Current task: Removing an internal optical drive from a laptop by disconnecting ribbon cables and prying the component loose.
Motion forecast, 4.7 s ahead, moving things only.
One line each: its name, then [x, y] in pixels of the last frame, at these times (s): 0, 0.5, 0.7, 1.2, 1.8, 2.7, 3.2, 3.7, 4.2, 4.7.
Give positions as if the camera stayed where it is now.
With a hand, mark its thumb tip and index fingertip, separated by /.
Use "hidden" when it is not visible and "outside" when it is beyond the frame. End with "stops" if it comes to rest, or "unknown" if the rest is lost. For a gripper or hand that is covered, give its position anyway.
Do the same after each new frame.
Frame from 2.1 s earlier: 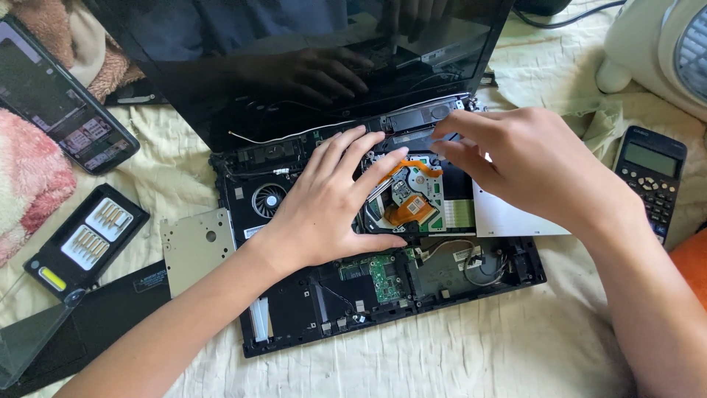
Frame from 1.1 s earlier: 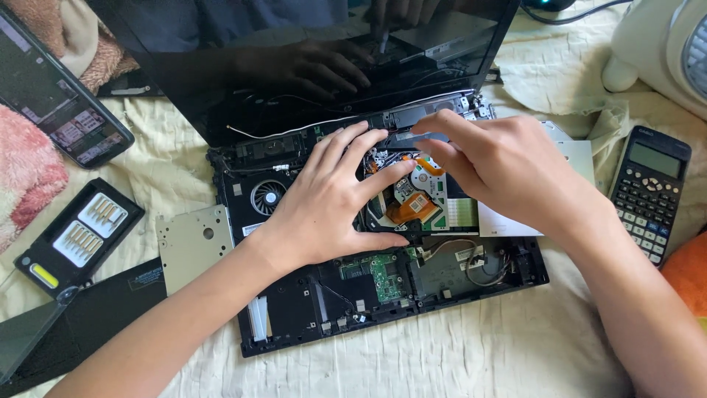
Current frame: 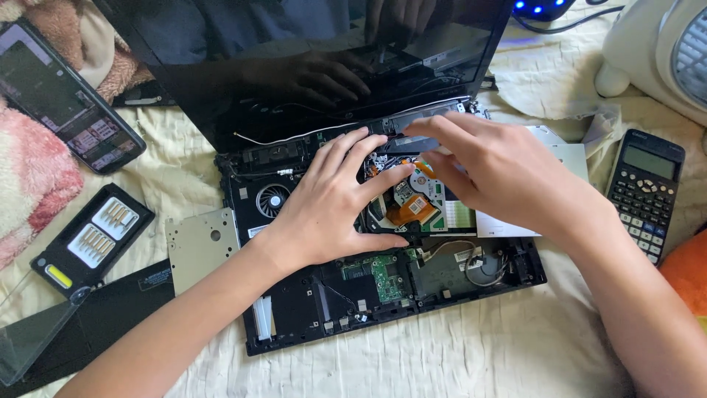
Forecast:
right hand: [438, 157]/[412, 127] [433, 158]/[413, 110] [426, 160]/[420, 135] [426, 158]/[417, 136] [432, 166]/[410, 128] [432, 162]/[410, 130] [421, 150]/[426, 140] [423, 159]/[420, 142] [429, 161]/[415, 130] [429, 159]/[416, 130]

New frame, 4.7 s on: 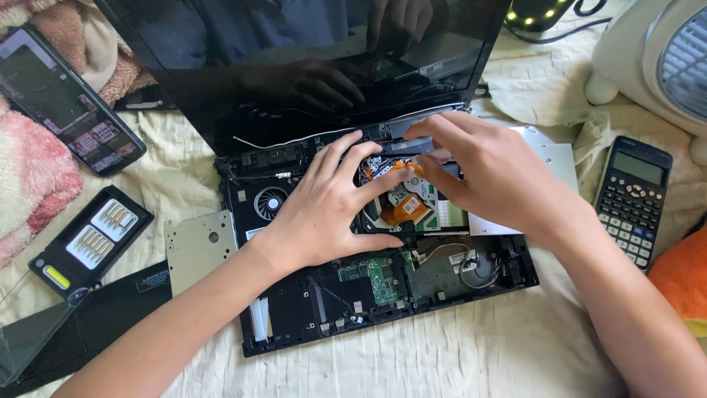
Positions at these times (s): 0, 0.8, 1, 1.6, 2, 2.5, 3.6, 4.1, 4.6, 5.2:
silver precision screwdriver: [439, 155] [439, 157] [440, 158] [446, 156] [445, 158] [448, 159] [448, 153] [447, 157] [455, 157] [459, 156]
right hand: [425, 162]/[412, 134] [419, 160]/[419, 140] [424, 164]/[411, 129] [422, 163]/[419, 134] [424, 167]/[422, 138] [423, 164]/[420, 148] [439, 159]/[428, 146] [434, 149]/[442, 156] [444, 155]/[436, 147] [453, 174]/[431, 147]

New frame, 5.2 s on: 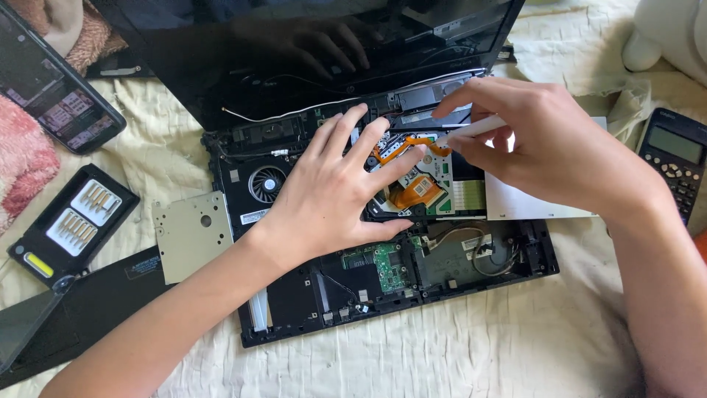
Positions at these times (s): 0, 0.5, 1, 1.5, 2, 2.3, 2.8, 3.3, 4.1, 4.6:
right hand: [468, 150]/[444, 119] [461, 135]/[456, 124] [465, 136]/[466, 136] [456, 134]/[453, 126] [452, 136]/[455, 119] [452, 141]/[449, 124] [454, 139]/[458, 138] [460, 148]/[451, 127] [473, 147]/[436, 115] [460, 139]/[448, 127]

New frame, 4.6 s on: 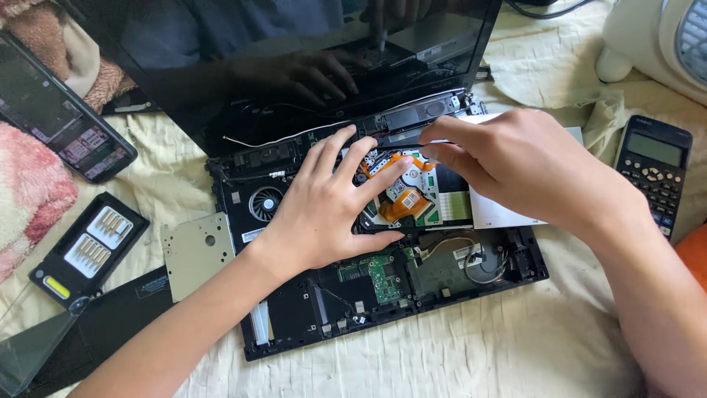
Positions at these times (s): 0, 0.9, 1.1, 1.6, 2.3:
silver precision screwdriver: [455, 147] [450, 150] [454, 149] [456, 146] [439, 154]
left hand: [402, 229]/[405, 159] [402, 229]/[412, 158] [409, 251]/[434, 183] [406, 263]/[434, 194] [408, 266]/[431, 196]
right hand: [445, 152]/[433, 142] [456, 161]/[415, 134] [457, 160]/[421, 132] [456, 156]/[425, 124] [439, 163]/[415, 137]

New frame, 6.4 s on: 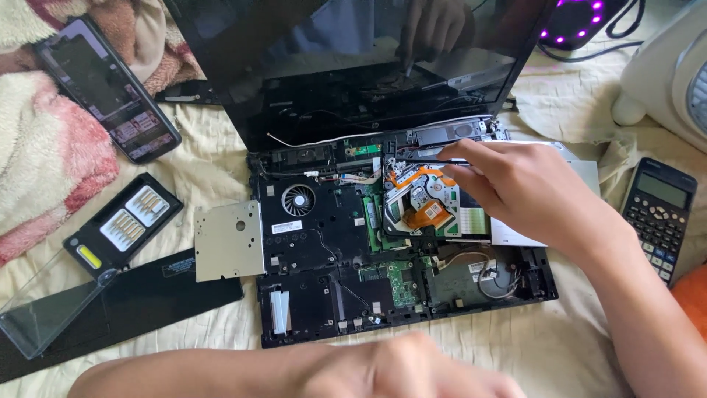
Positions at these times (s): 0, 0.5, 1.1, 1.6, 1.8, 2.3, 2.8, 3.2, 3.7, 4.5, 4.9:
left hand: outside [453, 370]/[453, 369] outside [410, 203]/[396, 162] [419, 236]/[422, 199] [417, 248]/[439, 201] [417, 258]/[442, 208] [421, 268]/[442, 206] [423, 268]/[446, 205] [417, 260]/[452, 223] [418, 262]/[451, 223]
right hand: [448, 174]/[449, 157] [449, 173]/[439, 152] [437, 182]/[439, 145] [452, 181]/[439, 145] [445, 173]/[444, 147] [448, 172]/[446, 155] [452, 170]/[443, 145] [451, 174]/[442, 147] [458, 179]/[452, 153] [453, 171]/[448, 150] [456, 173]/[443, 147]

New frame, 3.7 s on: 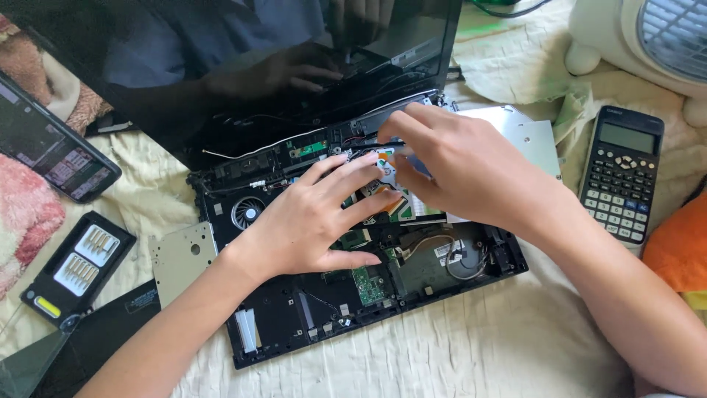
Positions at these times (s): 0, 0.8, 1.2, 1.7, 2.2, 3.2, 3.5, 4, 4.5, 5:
silver precision screwdriver: [407, 151] [407, 151] [405, 154] [404, 155] [411, 141] [409, 138] [410, 156] [425, 151] stops
left hand: [382, 260]/[396, 192] [378, 252]/[405, 210] [378, 254]/[405, 210] [377, 256]/[404, 212] [378, 263]/[409, 210] [380, 265]/[406, 213] [381, 264]/[406, 212] [379, 261]/[396, 213] stops
right hand: [401, 163]/[388, 137] [394, 155]/[384, 135] [398, 158]/[378, 132] [402, 161]/[375, 132] [411, 140]/[383, 115] [405, 142]/[406, 138] [409, 163]/[373, 137] [419, 158]/[386, 112] [411, 161]/[386, 116] [411, 161]/[386, 125]

